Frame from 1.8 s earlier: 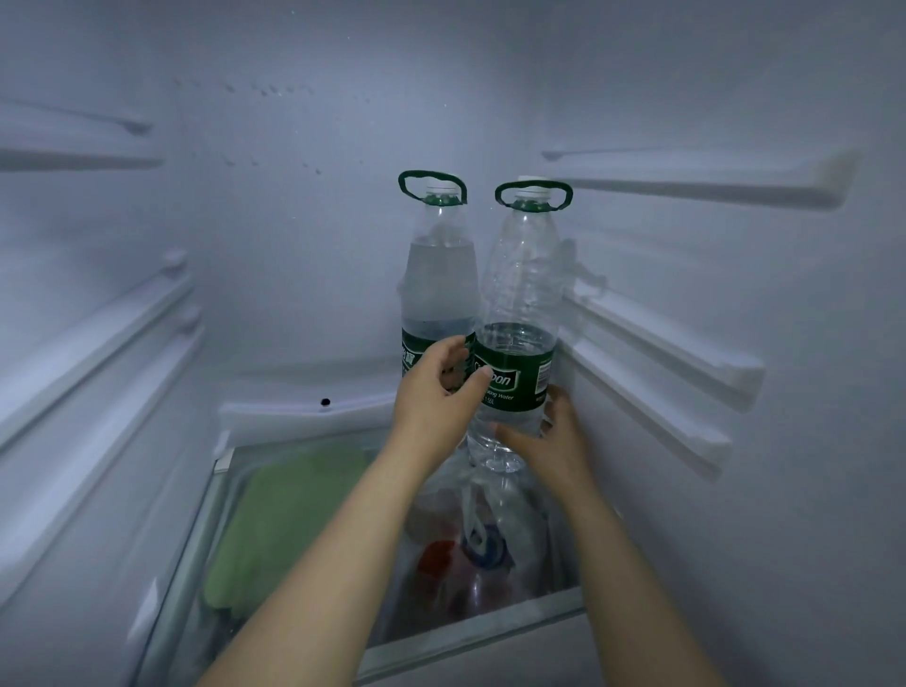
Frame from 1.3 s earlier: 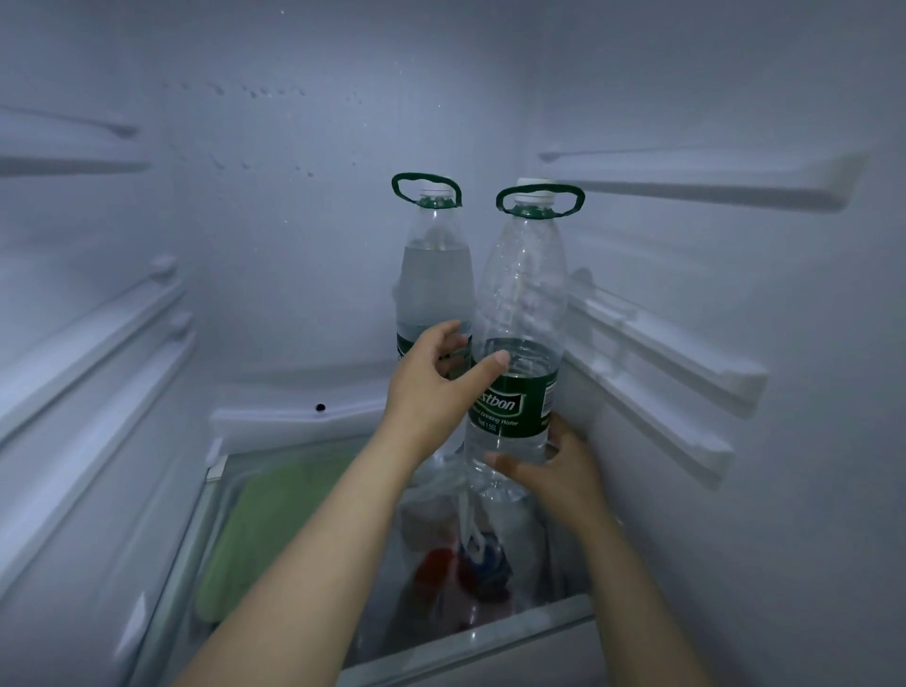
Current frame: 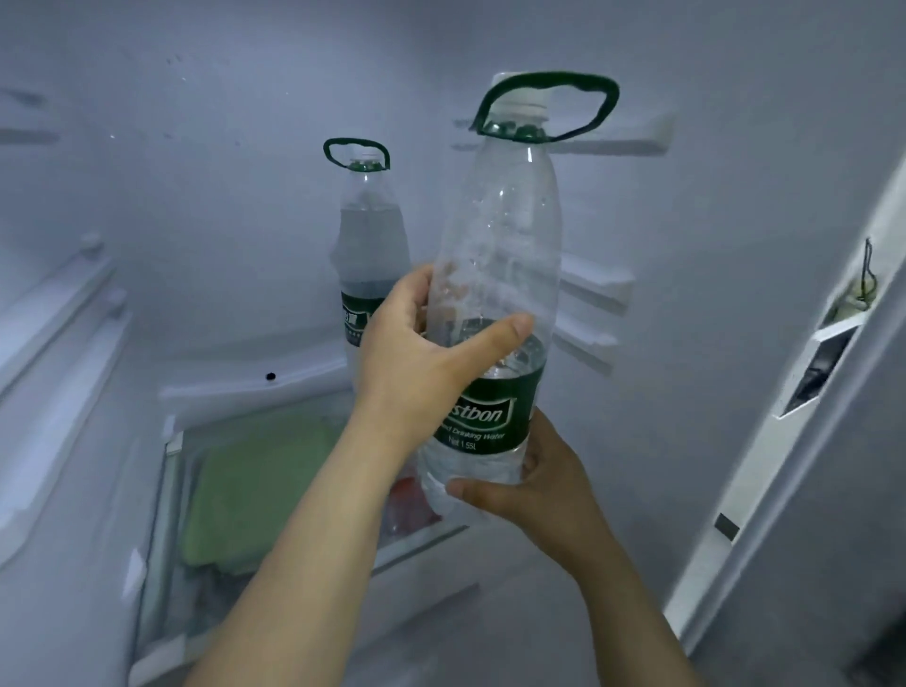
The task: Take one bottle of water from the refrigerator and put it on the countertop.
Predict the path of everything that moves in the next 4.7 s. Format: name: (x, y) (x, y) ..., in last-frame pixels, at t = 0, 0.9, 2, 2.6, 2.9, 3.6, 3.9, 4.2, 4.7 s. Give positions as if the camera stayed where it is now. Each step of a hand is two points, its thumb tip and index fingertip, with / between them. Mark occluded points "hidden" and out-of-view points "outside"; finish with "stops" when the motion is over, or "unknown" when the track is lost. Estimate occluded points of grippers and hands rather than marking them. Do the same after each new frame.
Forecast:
large partly filled water bottle with green label and handle: (494, 305) (884, 559) hidden hidden hidden hidden hidden hidden hidden
left hand: (538, 325)/(486, 270) outside unknown
right hand: (449, 487)/(481, 397) outside unknown

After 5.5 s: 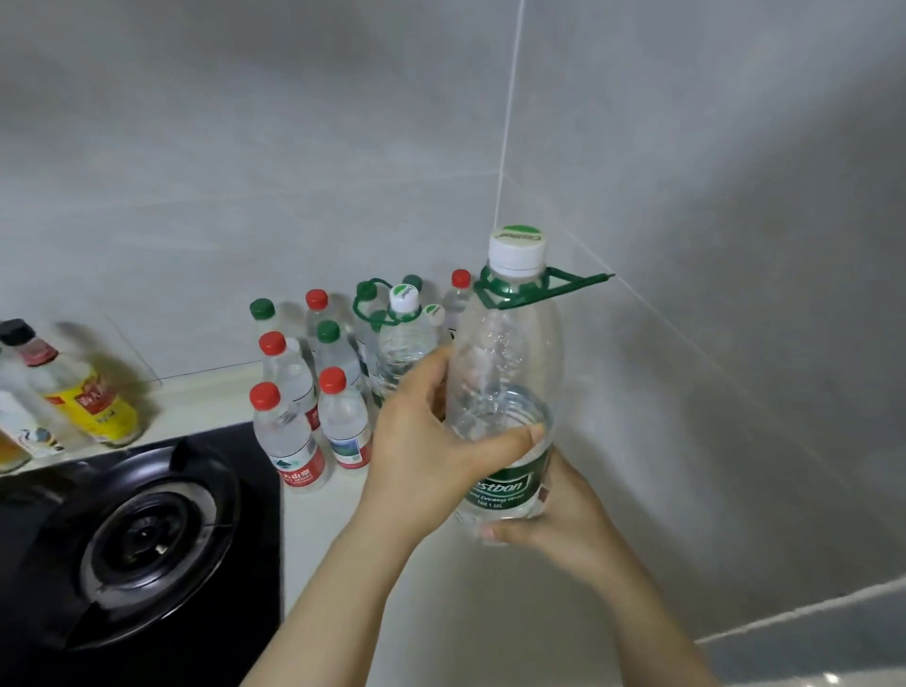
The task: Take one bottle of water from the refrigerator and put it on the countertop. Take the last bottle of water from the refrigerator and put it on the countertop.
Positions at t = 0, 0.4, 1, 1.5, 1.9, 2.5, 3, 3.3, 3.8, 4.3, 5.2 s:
large partly filled water bottle with green label and handle: (504, 385) (514, 391) (516, 400) (524, 396) (522, 402) (513, 401) (516, 409) (504, 393) (489, 364) stops
left hand: (533, 434)/(499, 364) (537, 437)/(507, 369) (534, 442)/(506, 381) (537, 440)/(511, 368) (471, 471)/(453, 427) (439, 515)/(425, 482) (494, 498)/(472, 458) (485, 481)/(463, 449) (470, 451)/(455, 469) (458, 458)/(449, 458) (233, 455)/(228, 437)
right hand: (482, 537)/(499, 443) (494, 509)/(506, 442) (504, 491)/(515, 446) (502, 485)/(511, 443) (515, 472)/(530, 427) (503, 474)/(524, 424) (508, 480)/(525, 439) (501, 459)/(511, 416) (488, 430)/(500, 390) (492, 431)/(512, 391) (277, 420)/(267, 385)

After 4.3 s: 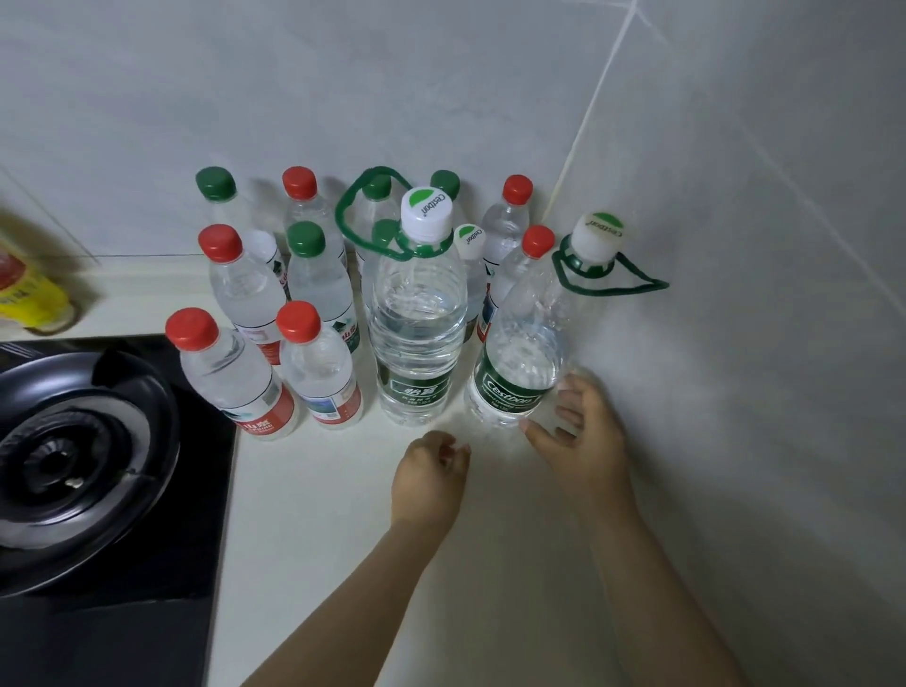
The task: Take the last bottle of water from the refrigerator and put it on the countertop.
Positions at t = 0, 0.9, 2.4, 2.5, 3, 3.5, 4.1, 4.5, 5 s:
left hand: (464, 441)/(453, 435) (33, 494)/(11, 466) unknown
right hand: (517, 422)/(557, 372) (127, 438)/(82, 381) unknown

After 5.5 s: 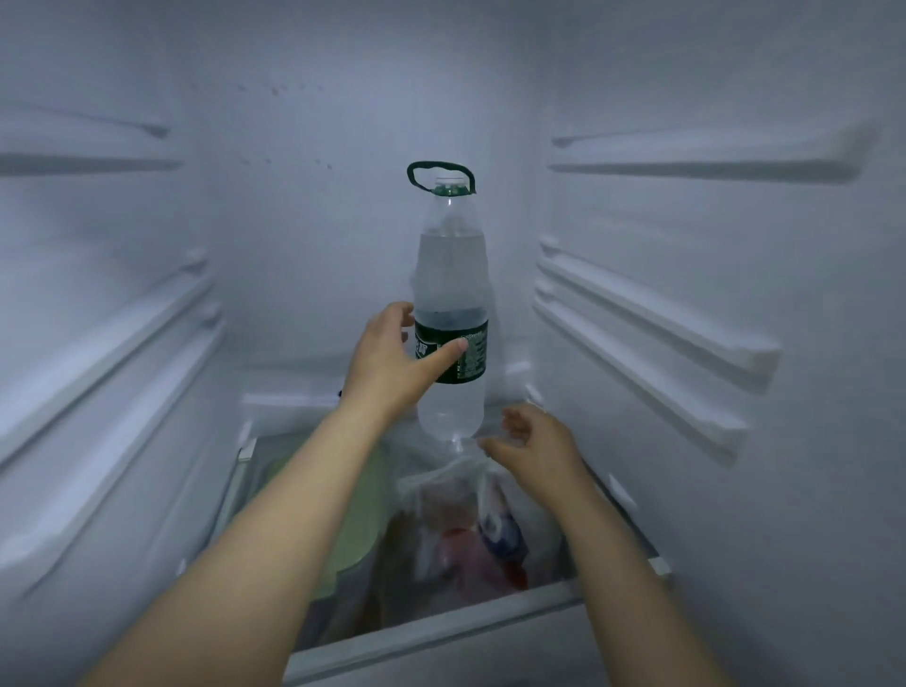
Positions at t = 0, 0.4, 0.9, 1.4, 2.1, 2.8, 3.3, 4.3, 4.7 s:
large full water bottle with green label and handle: (452, 312) (453, 310) (454, 310) (459, 323) (467, 361) (474, 392) (697, 497) hidden hidden
left hand: (463, 338)/(414, 298) (477, 317)/(434, 276) (477, 319)/(434, 269) (484, 338)/(435, 278) (505, 415)/(442, 329) (514, 469)/(452, 354) outside/(693, 528) unknown
right hand: (478, 439)/(497, 411) (456, 423)/(481, 374) (438, 419)/(470, 367) (441, 448)/(474, 391) (455, 536)/(478, 472) (424, 592)/(469, 477) outside unknown

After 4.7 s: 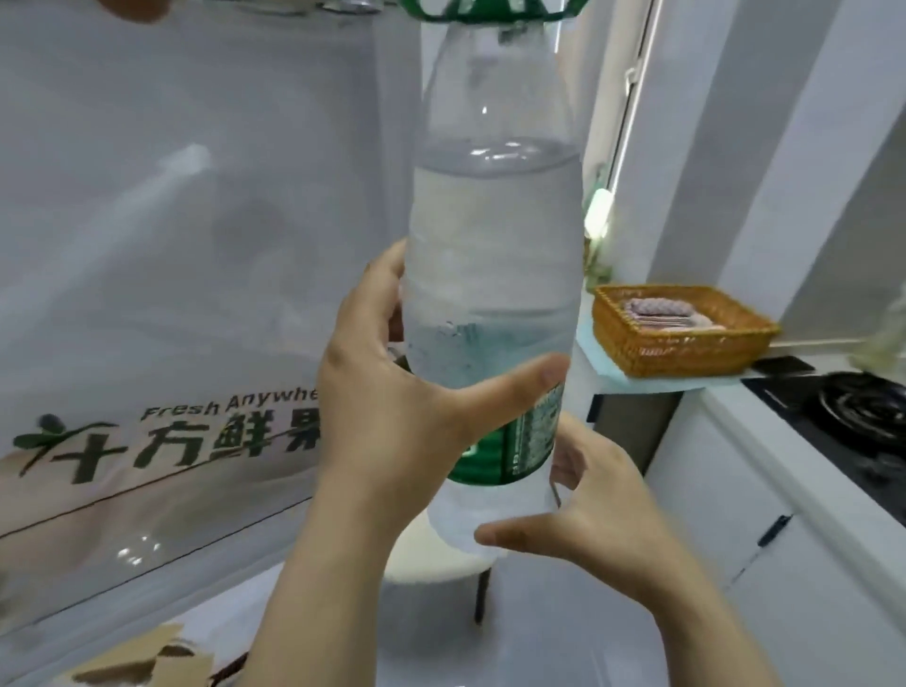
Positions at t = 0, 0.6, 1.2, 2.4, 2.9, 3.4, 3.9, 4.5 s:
large full water bottle with green label and handle: (493, 276) outside outside hidden hidden hidden hidden hidden
left hand: (580, 380)/(470, 250) outside outside unknown
right hand: (481, 544)/(486, 427) (842, 609)/(893, 499) outside outside outside outside outside outside

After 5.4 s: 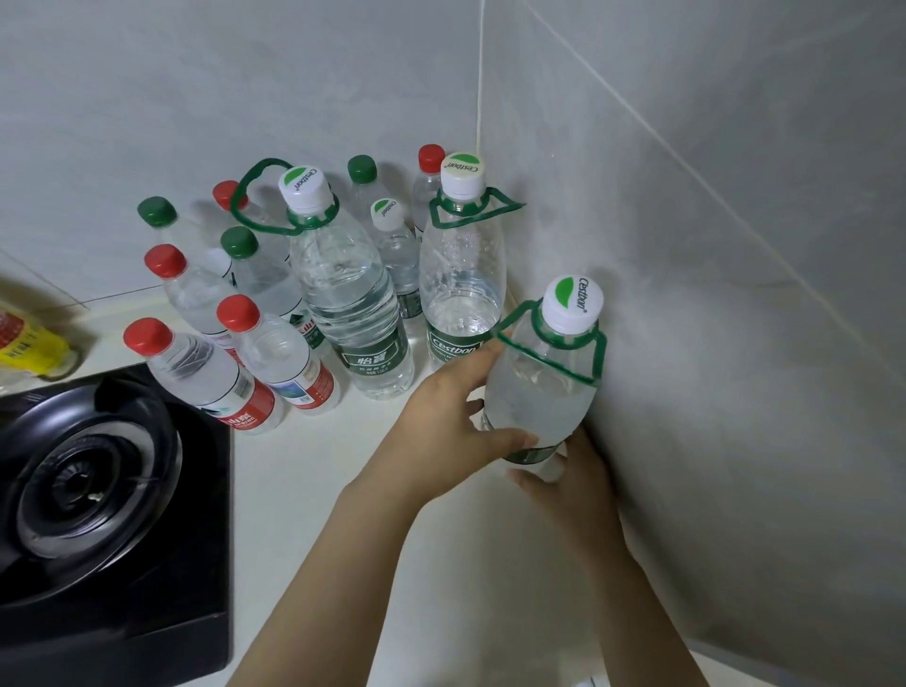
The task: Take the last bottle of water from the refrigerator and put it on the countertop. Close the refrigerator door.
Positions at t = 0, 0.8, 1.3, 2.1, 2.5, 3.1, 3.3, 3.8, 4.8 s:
large full water bottle with green label and handle: (542, 380) (532, 396) (532, 396) hidden hidden hidden hidden hidden hidden
left hand: (529, 439)/(526, 352) (426, 456)/(422, 406) (188, 472)/(178, 421) outside unknown
right hand: (516, 475)/(534, 407) (491, 480)/(496, 460) (307, 412)/(304, 386) outside unknown

